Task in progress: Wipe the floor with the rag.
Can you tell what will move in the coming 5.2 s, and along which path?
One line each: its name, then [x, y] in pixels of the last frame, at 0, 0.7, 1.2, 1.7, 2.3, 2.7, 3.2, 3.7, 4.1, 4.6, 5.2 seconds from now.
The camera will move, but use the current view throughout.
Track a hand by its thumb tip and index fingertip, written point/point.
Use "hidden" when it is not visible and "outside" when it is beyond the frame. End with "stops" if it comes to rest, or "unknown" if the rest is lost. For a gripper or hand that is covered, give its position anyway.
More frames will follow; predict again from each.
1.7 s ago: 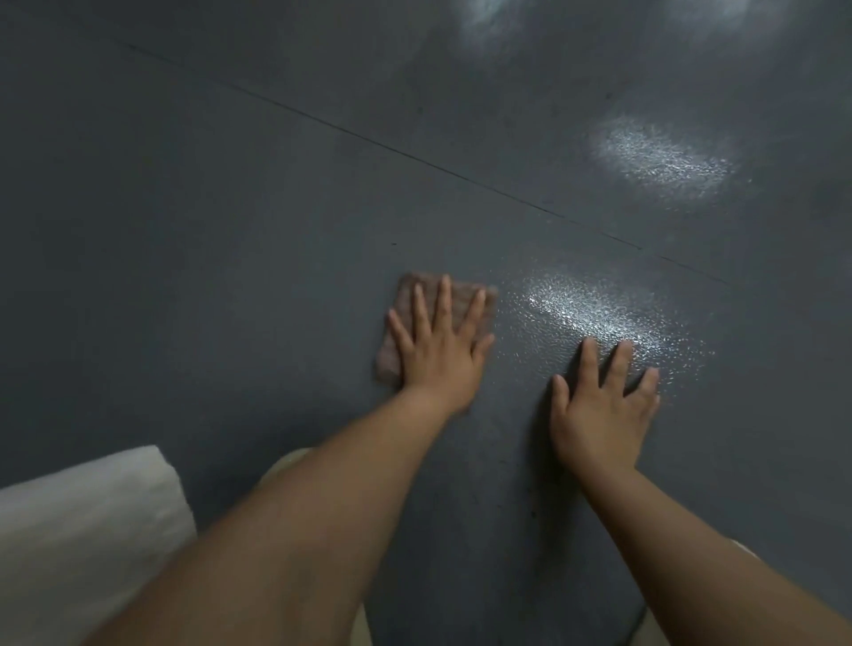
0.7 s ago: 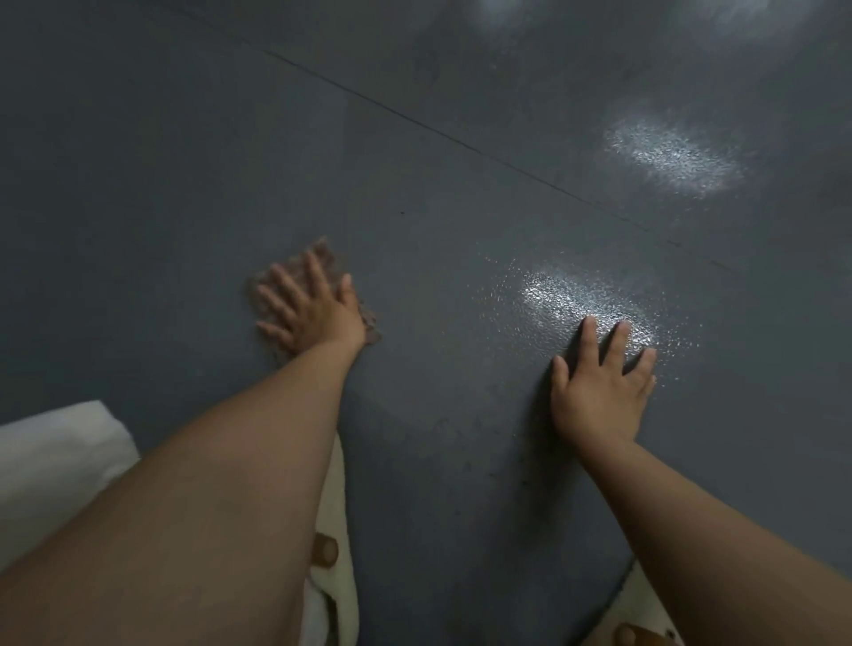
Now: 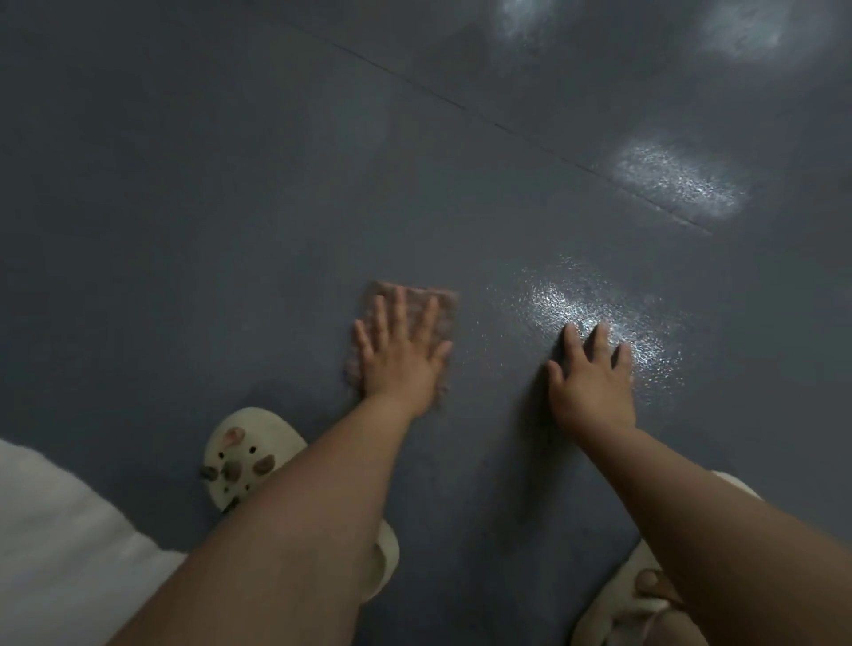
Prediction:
brown folded rag: [403, 341] [471, 411] [448, 450] [492, 487] [480, 541] [490, 467] [652, 413] [624, 338] [532, 334] [673, 378] [635, 484]
left hand: [443, 337]/[424, 289] [496, 441]/[504, 394] [501, 467]/[471, 431] [481, 538]/[496, 466] [434, 567]/[437, 483] [428, 503]/[424, 429] [478, 527]/[469, 417] [474, 521]/[466, 415] [472, 524]/[465, 419] stops
right hand: [551, 357]/[574, 319] [560, 356]/[568, 319] [565, 360]/[568, 321] [544, 501]/[537, 471] [525, 600]/[526, 548] [448, 477]/[462, 420] [590, 405]/[627, 362] [580, 332]/[597, 292] [474, 347]/[488, 297] [617, 364]/[648, 328] [595, 494]/[598, 447]

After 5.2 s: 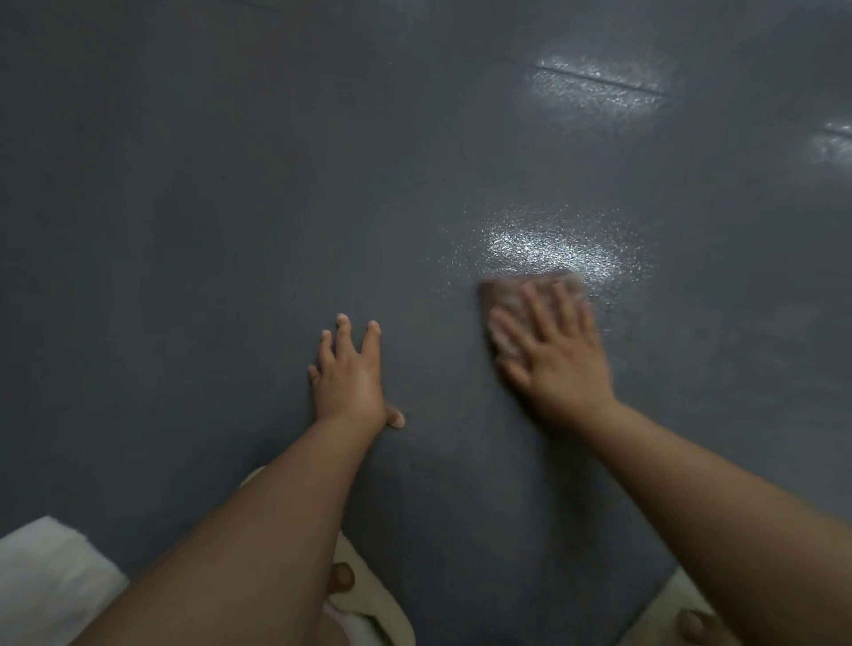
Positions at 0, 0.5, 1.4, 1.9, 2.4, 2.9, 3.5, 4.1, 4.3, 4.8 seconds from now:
brown folded rag: [538, 330] [456, 400] [624, 301] [595, 376] [618, 378] [659, 361] [656, 407] [742, 550] [781, 610] [744, 474]
left hand: [401, 416]/[367, 317] [402, 417]/[367, 316] [399, 419]/[365, 317] [531, 420]/[518, 338] [549, 463]/[534, 356] [555, 468]/[534, 356] [554, 466]/[535, 355] [652, 516]/[587, 444] [719, 546]/[657, 492] [703, 479]/[676, 429]
right hand: [503, 350]/[501, 310] [439, 452]/[425, 407] [571, 318]/[580, 269] [571, 419]/[556, 371] [590, 427]/[578, 376] [593, 376]/[613, 327] [592, 422]/[620, 367] [801, 566]/[789, 577] [845, 628]/[838, 635] [807, 443]/[820, 399]

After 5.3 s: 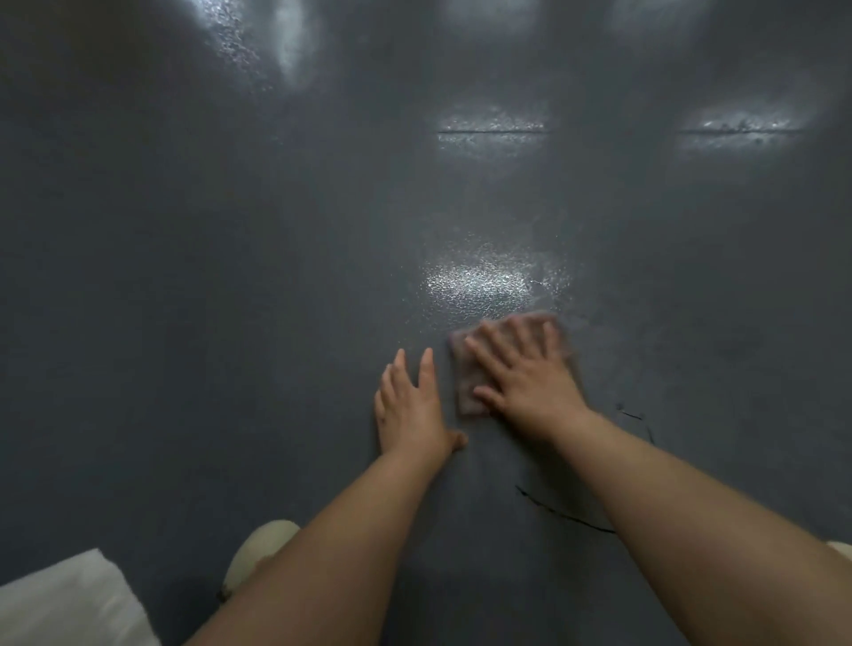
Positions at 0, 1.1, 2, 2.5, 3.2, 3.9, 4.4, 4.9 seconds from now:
brown folded rag: [511, 365] [565, 248] [591, 255] [600, 369] [695, 355] [705, 254] [762, 331] [713, 395]
left hand: [467, 429]/[421, 341] [469, 409]/[425, 328] [472, 410]/[429, 327] [478, 418]/[430, 327] [608, 445]/[574, 346] [638, 459]/[598, 355] stops
right hand: [473, 388]/[471, 334] [524, 254]/[533, 217] [548, 255]/[571, 221] [562, 385]/[560, 343] [654, 368]/[654, 324] [651, 258]/[668, 222] [715, 339]/[726, 297] [664, 408]/[670, 359]

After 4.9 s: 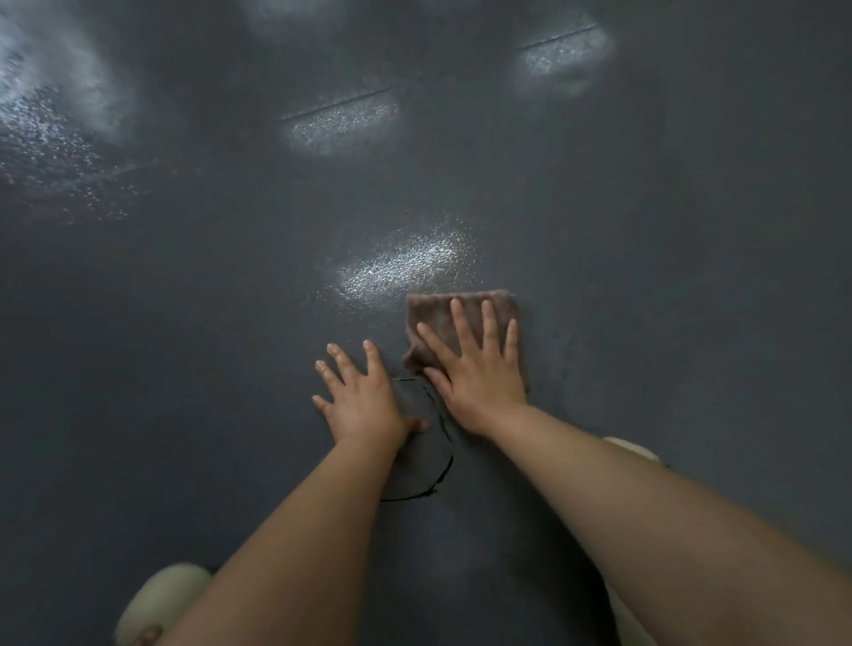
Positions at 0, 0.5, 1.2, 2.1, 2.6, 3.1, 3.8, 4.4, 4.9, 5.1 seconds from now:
brown folded rag: [463, 334] [554, 308] [635, 334] [674, 302] [681, 323] [704, 240] [653, 330] [628, 393] [739, 386] [614, 424]
left hand: [427, 418]/[360, 334] [429, 420]/[364, 335] [541, 429]/[522, 331] [554, 442]/[537, 336] [604, 366]/[611, 282] [612, 388]/[616, 289] [608, 388]/[601, 287] [531, 456]/[535, 357] [548, 511]/[541, 389] [535, 486]/[540, 386]
right hand: [423, 365]/[421, 315] [496, 312]/[522, 275] [587, 342]/[611, 306] [628, 301]/[660, 268] [627, 310]/[664, 289] [667, 238]/[692, 203] [624, 347]/[618, 318] [588, 403]/[595, 373] [695, 369]/[737, 352] [572, 432]/[584, 406]

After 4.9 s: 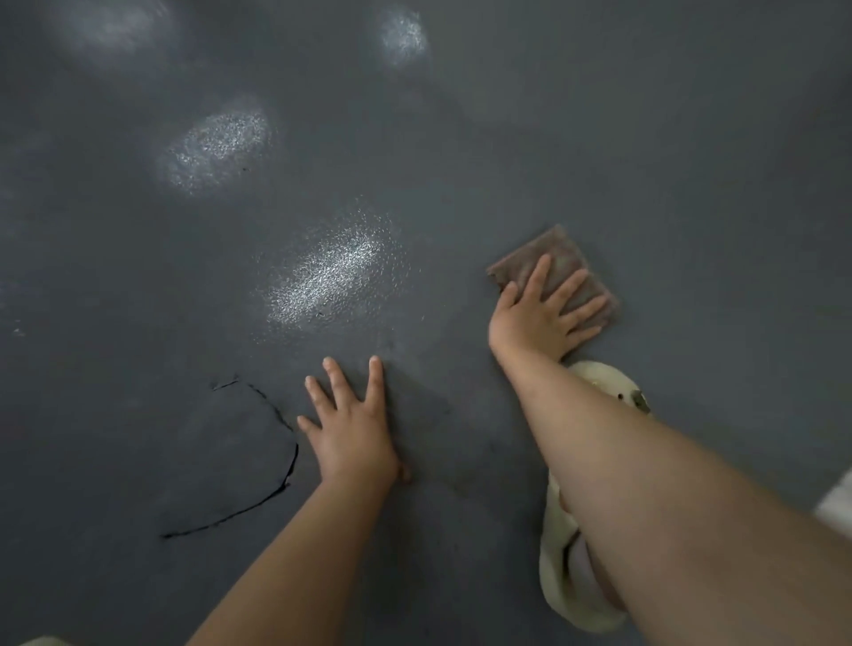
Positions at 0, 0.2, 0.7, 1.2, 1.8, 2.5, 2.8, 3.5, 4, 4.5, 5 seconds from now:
brown folded rag: [554, 286] [456, 360] [465, 311] [351, 374] [311, 413] [233, 356] [172, 443] [118, 513] outside [75, 569] [137, 494]
left hand: [409, 465]/[369, 350] [395, 446]/[369, 348] [400, 472]/[356, 362] [284, 568]/[207, 461] [281, 568]/[208, 459] [192, 570]/[90, 497] [199, 568]/[75, 512] [77, 632]/[10, 575] outside outside [171, 497]/[176, 450]
right hand: [512, 283]/[546, 256] [413, 382]/[430, 352] [427, 335]/[439, 290] [340, 410]/[317, 360] [314, 454]/[282, 414] [215, 398]/[200, 349] [149, 499]/[118, 455] [78, 570]/[76, 510] outside/[71, 630] [104, 589]/[126, 549] [170, 465]/[186, 451]

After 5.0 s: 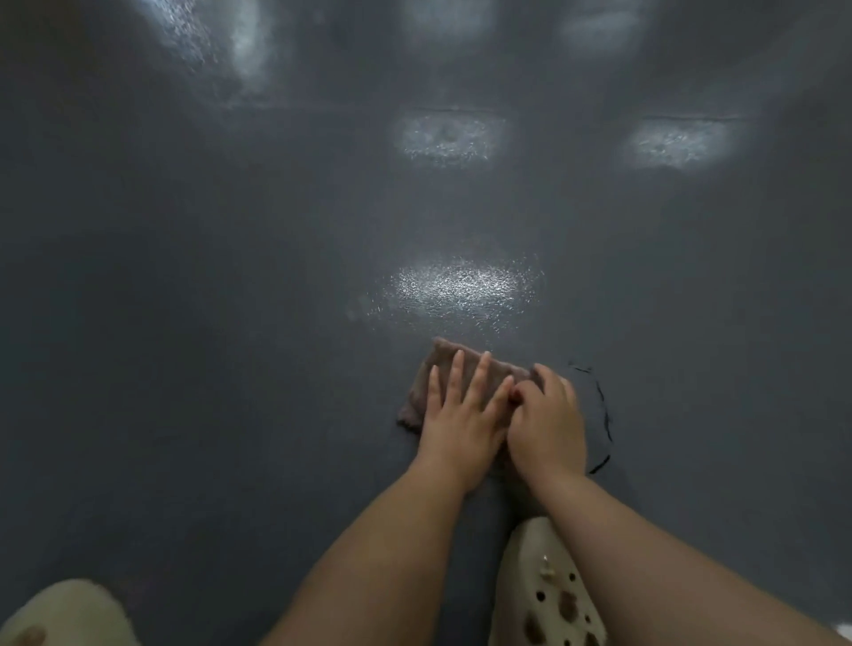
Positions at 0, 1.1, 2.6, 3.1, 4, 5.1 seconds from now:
brown folded rag: [467, 396] [422, 397] [146, 516] outside outside outside
left hand: [505, 420]/[504, 384] [452, 444]/[457, 394] [220, 521]/[170, 476] [17, 522]/outside outside [1, 579]/outside
right hand: [526, 399]/[514, 391] [489, 372]/[500, 354] [210, 479]/[214, 433] [140, 446]/[149, 402] [153, 423]/[167, 379] [146, 546]/[151, 487]

